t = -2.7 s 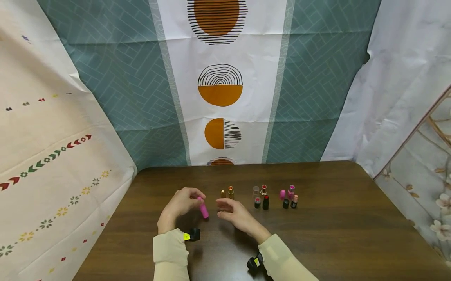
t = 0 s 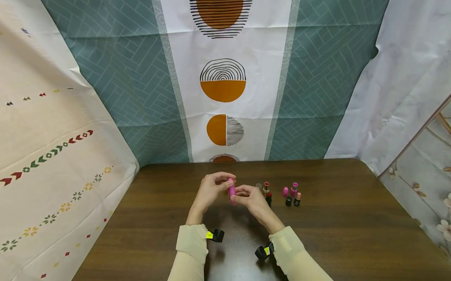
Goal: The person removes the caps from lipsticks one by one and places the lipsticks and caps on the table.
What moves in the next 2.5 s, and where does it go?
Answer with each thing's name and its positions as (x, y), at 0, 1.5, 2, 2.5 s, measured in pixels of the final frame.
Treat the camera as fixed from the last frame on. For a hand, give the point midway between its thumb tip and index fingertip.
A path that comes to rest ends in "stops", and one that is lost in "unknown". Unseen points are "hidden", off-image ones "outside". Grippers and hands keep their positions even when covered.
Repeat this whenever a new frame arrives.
pink lipstick cap: (231, 186) (223, 190) (225, 196) (226, 199)
left hand: (232, 180) (224, 186) (225, 193) (227, 197)

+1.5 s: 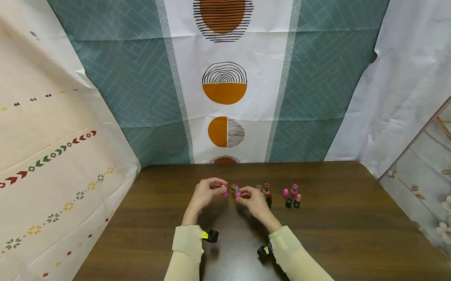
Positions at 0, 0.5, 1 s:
pink lipstick cap: (224, 190) (226, 196) (227, 200)
left hand: (225, 187) (226, 194) (227, 198)

